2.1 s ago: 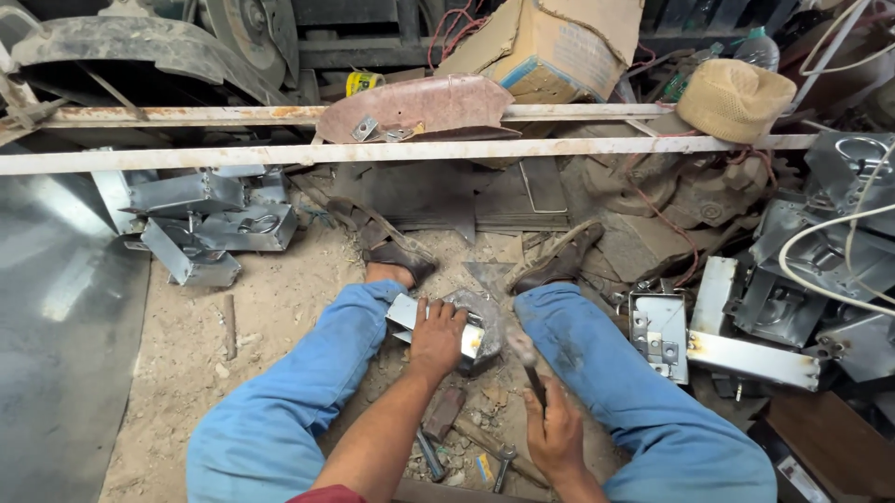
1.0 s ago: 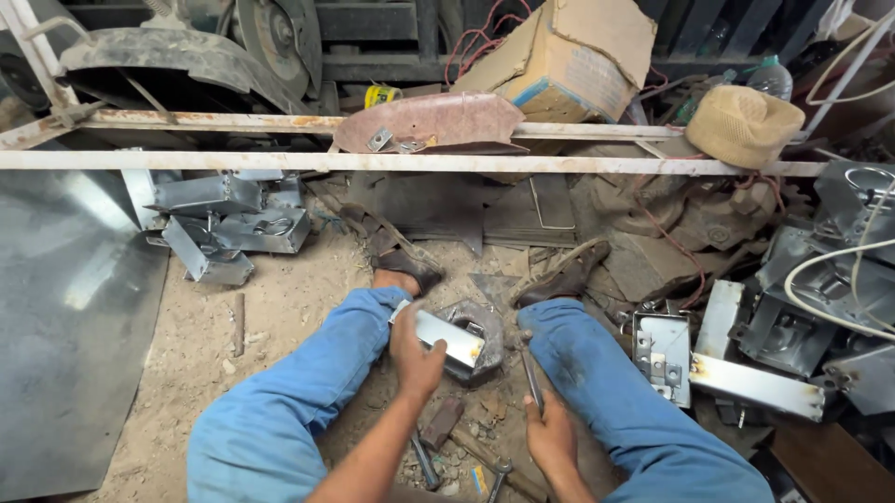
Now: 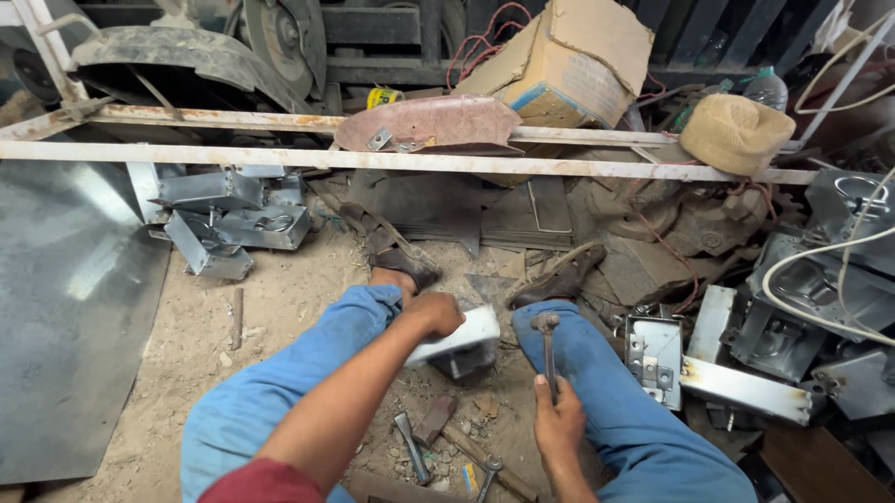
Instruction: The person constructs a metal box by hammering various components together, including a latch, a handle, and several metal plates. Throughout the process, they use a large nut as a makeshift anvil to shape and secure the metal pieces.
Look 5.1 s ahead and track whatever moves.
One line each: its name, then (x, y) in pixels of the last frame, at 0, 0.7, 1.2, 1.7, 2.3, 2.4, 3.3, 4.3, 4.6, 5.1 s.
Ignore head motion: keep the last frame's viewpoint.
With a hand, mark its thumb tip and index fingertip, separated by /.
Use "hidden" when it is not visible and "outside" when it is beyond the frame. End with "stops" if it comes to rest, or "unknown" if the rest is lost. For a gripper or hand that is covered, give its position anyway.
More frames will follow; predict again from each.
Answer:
sheet metal box with latch: (453, 340) (448, 333) (437, 342) (433, 336) stops
small metal hammer: (550, 363) (527, 369) (529, 373) (539, 379) (496, 391) (501, 386) (527, 360) (504, 374) (520, 363) (506, 364)
right hand: (539, 380)/(543, 381) (523, 383)/(531, 385) (524, 383)/(528, 388) (539, 391)/(524, 397) (499, 406)/(507, 414) (504, 400)/(510, 408) (520, 387)/(526, 385) (503, 385)/(511, 396) (513, 377)/(519, 387) (504, 380)/(515, 392)

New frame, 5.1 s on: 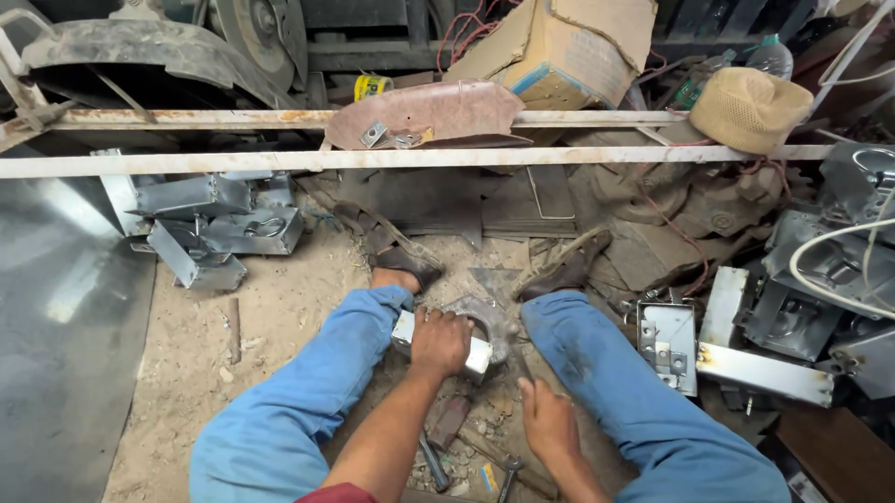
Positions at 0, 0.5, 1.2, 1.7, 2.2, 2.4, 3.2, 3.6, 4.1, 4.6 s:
sheet metal box with latch: (442, 344) (445, 347) (472, 342) (475, 335) (468, 333) (465, 333) (469, 331) (471, 330) (471, 353) (443, 350)
small metal hammer: (523, 369) (549, 369) (571, 358) (549, 371) (556, 382) (510, 385) (555, 376) (544, 375) (576, 366) (540, 367)
left hand: (469, 325)/(461, 325) (478, 328)/(467, 328) (481, 309)/(477, 315) (493, 357)/(485, 353) (488, 366)/(480, 368) (488, 365)/(481, 367) (486, 365)/(479, 367) (487, 367)/(479, 359) (480, 323)/(476, 333) (485, 335)/(480, 334)
right hand: (522, 386)/(533, 397) (544, 387)/(547, 402) (566, 377)/(562, 401) (550, 388)/(552, 404) (552, 404)/(553, 398) (522, 404)/(531, 409) (545, 396)/(551, 389) (546, 395)/(551, 403) (573, 389)/(572, 412) (544, 387)/(546, 404)

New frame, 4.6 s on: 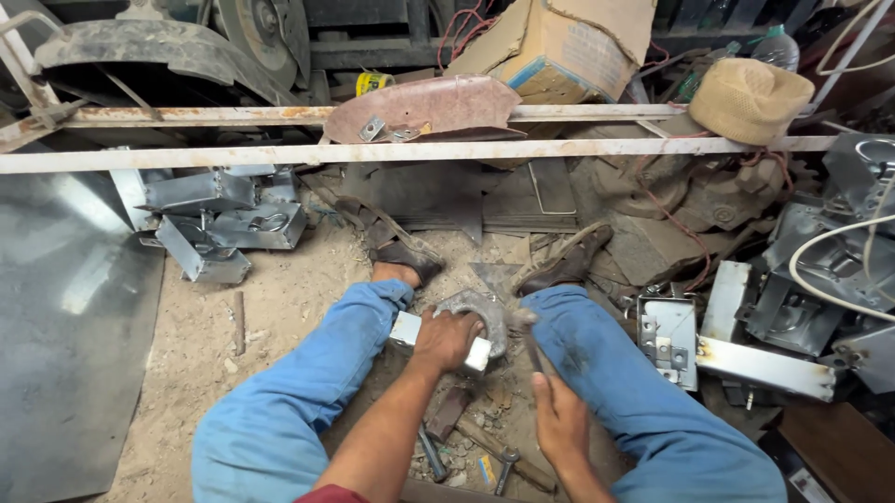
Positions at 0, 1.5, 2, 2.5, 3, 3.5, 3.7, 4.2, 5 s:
sheet metal box with latch: (439, 341) (438, 332) (438, 337) (439, 339) (437, 340) (434, 363) (432, 363) (433, 361) (478, 387)
small metal hammer: (534, 356) (517, 365) (527, 360) (517, 379) (533, 370) (538, 372) (531, 372) (516, 401) (540, 400)
left hand: (480, 326)/(476, 326) (471, 316)/(468, 304) (470, 321)/(468, 312) (469, 322)/(468, 317) (466, 323)/(466, 316) (421, 324)/(430, 325) (436, 329)/(432, 332) (472, 346)/(463, 340) (493, 423)/(492, 406)
right hand: (537, 376)/(540, 394) (519, 390)/(530, 395) (524, 380)/(532, 385) (522, 394)/(533, 391) (534, 391)/(543, 398) (534, 388)/(537, 410) (529, 390)/(536, 411) (510, 393)/(502, 391) (523, 381)/(524, 366)

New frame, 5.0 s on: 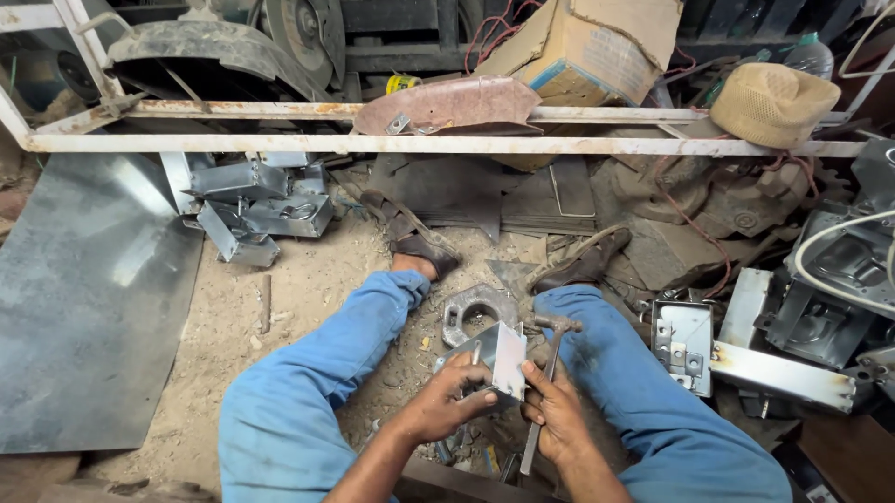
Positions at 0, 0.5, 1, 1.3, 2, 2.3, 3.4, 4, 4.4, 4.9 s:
sheet metal box with latch: (484, 367) (489, 373) (485, 350) (483, 337) (488, 366) (483, 348) (456, 323) stops
small metal hammer: (544, 386) (543, 384) (552, 373) (556, 365) (571, 342) (568, 344) (525, 351) (561, 348) (561, 335) (547, 342)
left hand: (494, 400)/(495, 384) (492, 382)/(497, 385) (500, 353)/(492, 365) (516, 368)/(502, 350) (478, 367)/(480, 312) (473, 332)/(487, 310) (469, 322)/(478, 304) stops
right hand: (528, 365)/(531, 352) (524, 367)/(528, 355) (534, 353)/(537, 351) (527, 358)/(537, 352) (524, 375)/(554, 343) (535, 361)/(551, 342) (530, 358)/(536, 371) (552, 362)/(550, 365) (557, 353)/(551, 365) (538, 353)/(539, 352)

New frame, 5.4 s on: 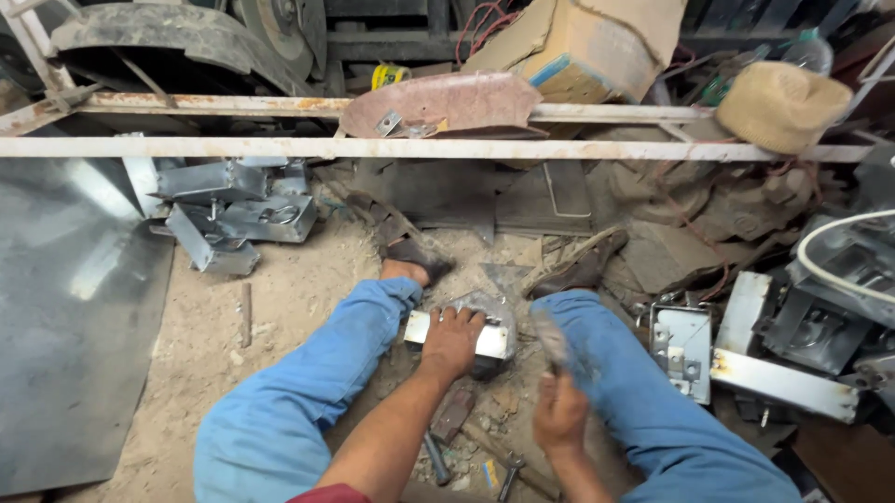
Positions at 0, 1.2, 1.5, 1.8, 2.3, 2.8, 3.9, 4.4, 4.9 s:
sheet metal box with latch: (456, 337) (453, 338) (454, 335) (455, 335) (452, 335) (451, 340) (439, 341) (451, 353) (459, 364)
small metal hammer: (555, 365) (548, 353) (525, 369) (544, 364) (527, 375) (555, 357) (574, 340) (574, 345) (557, 349)
left hand: (467, 345)/(478, 318) (466, 344)/(476, 316) (465, 346)/(476, 317) (467, 343)/(477, 314) (465, 345)/(475, 317) (461, 361)/(477, 316) (438, 338)/(440, 325) (464, 333)/(453, 333) (490, 324)/(464, 335)
right hand: (543, 371)/(544, 377) (547, 370)/(543, 380) (528, 381)/(536, 394) (536, 378)/(538, 376) (532, 387)/(541, 399) (556, 367)/(558, 387) (574, 351)/(568, 375) (574, 356)/(569, 380) (558, 360)/(557, 381)

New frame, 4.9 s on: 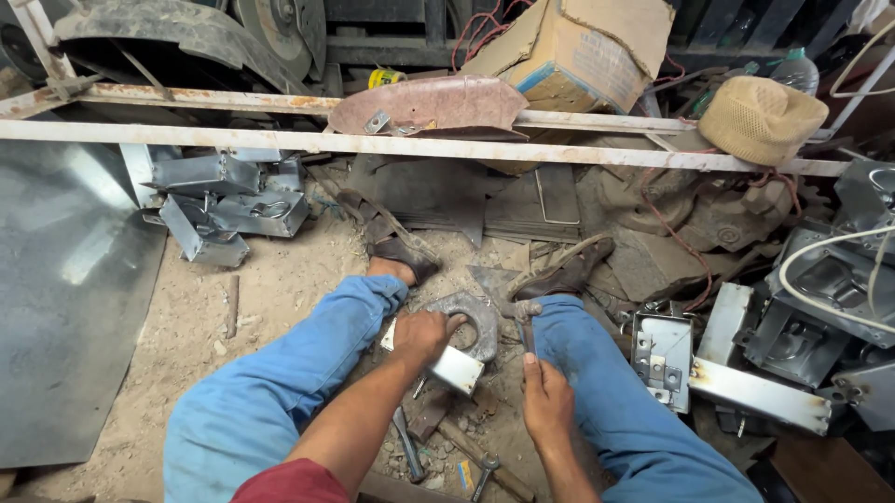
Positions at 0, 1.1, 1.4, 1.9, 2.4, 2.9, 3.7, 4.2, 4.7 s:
sheet metal box with latch: (434, 356) (423, 329) stops
small metal hammer: (529, 344) (515, 348) (495, 363) (503, 360) (505, 374) (547, 392) (519, 373) (518, 370) (499, 358)
left hand: (465, 318)/(441, 329) (456, 297)/(438, 315) stops
right hand: (528, 353)/(527, 376) (512, 361)/(516, 364) (494, 374)/(505, 385) (508, 378)/(505, 394) (509, 390)/(503, 396) (536, 405)/(525, 407) (513, 386)/(513, 391) (506, 385)/(507, 384) (502, 373)/(505, 385)

